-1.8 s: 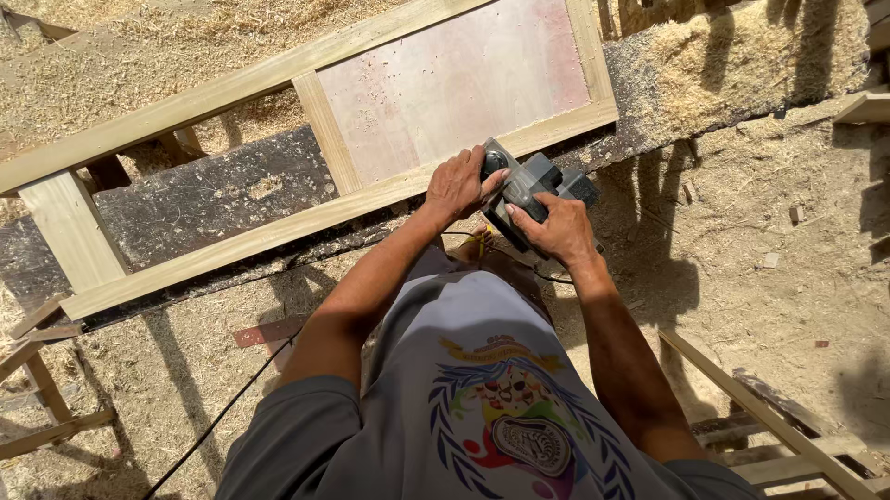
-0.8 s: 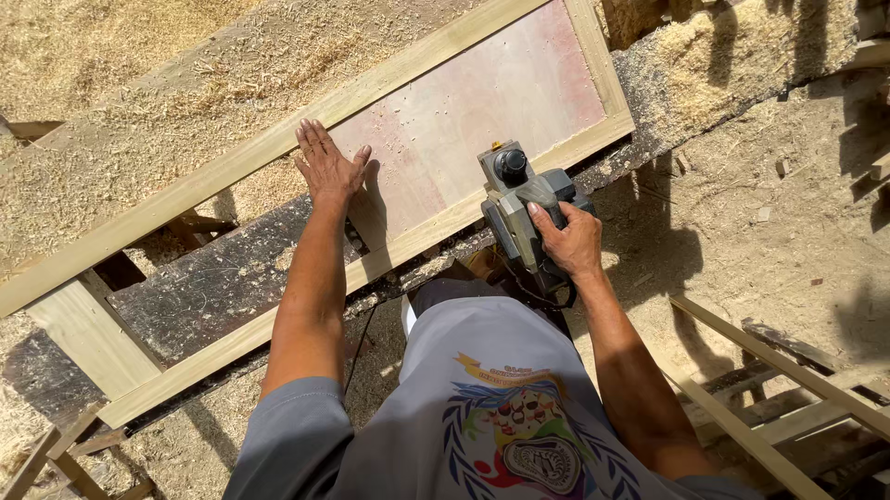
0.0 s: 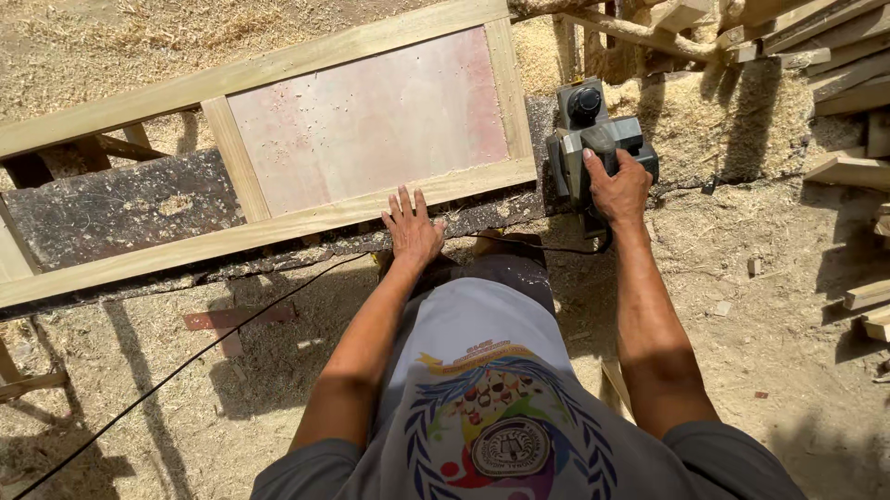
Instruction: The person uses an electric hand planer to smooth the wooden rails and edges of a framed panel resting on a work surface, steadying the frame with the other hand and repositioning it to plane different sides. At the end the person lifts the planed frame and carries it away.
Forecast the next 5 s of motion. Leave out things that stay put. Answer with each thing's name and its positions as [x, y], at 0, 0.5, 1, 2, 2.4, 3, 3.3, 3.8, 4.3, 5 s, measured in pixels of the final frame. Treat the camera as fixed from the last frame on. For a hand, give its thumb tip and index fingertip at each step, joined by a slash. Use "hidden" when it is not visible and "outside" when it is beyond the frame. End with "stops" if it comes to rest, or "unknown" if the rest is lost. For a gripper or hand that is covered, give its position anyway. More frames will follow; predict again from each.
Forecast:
gray electric hand planer: [595, 153] [629, 151] stops
wooden frame with plywood panel: [222, 162] [219, 167] [219, 167] [218, 185] [217, 219] [177, 210] [155, 221] [173, 194] [199, 191] [226, 223]
left hand: [443, 224]/[415, 190] [418, 234]/[385, 214] [353, 234]/[312, 222] [287, 234]/[283, 226] [279, 270]/[264, 247] [180, 194]/[148, 172] [156, 217]/[47, 218] [216, 227]/[169, 203] [210, 204]/[166, 192] [231, 184]/[243, 196]
right hand: [586, 154]/[597, 159] [531, 146]/[557, 114] [379, 221]/[370, 194] [299, 239]/[266, 219] [306, 264]/[259, 236] [180, 182]/[195, 184] [183, 211]/[187, 173] [121, 147]/[140, 126] [173, 163]/[194, 135] [244, 222]/[229, 211]

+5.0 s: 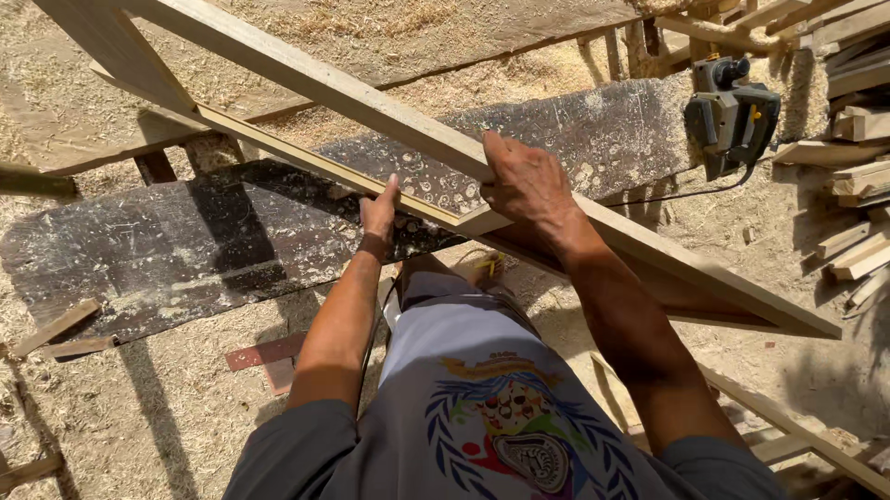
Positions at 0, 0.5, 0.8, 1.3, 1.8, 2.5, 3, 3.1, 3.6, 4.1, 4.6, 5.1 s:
wooden frame with plywood panel: [452, 187] [602, 259] [655, 337] [667, 378] [667, 399] [704, 429] [715, 437] [714, 436] [713, 412] [707, 386] [696, 406] [714, 448]
left hand: [396, 170]/[389, 187] [519, 219]/[508, 214] [591, 269]/[574, 257] [646, 314]/[642, 280] [673, 336]/[675, 304] [725, 370]/[734, 334] [755, 405]/[756, 369] [754, 403]/[753, 367] [744, 341]/[758, 305] [746, 306]/[755, 268] [722, 348]/[725, 307] [748, 388]/[765, 359]
right hand: [495, 176]/[498, 161] [676, 288]/[710, 271] [722, 347]/[756, 342] [699, 413]/[740, 424] [676, 436]/[689, 447] [722, 483]/outside [731, 499]/outside [727, 498]/outside [725, 461]/[746, 481] [724, 432]/[733, 445] [707, 461]/[723, 476] outside

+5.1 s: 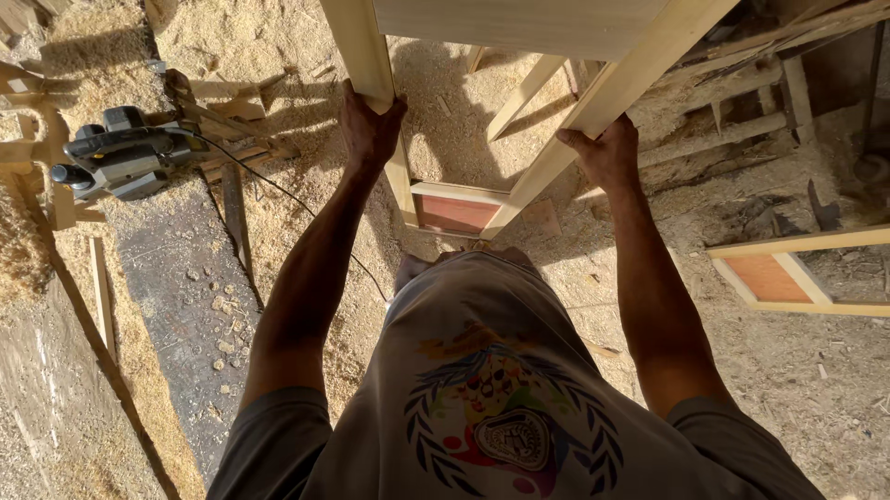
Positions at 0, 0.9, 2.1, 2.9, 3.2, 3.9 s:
wooden frame with plywood panel: [470, 164] outside [820, 363] outside outside outside
left hand: [407, 98]/[368, 78] outside [889, 288]/outside outside outside outside
right hand: [558, 132]/[575, 121] [615, 1]/[626, 12] outside outside outside outside

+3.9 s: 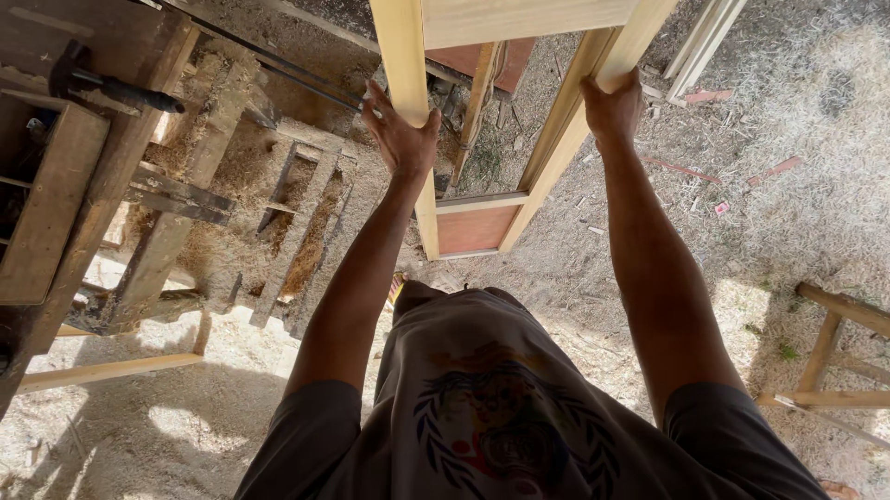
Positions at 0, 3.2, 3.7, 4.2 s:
left hand: [437, 113]/[365, 83] [447, 112]/[403, 89] [386, 180]/[357, 169] [183, 424]/[174, 429]

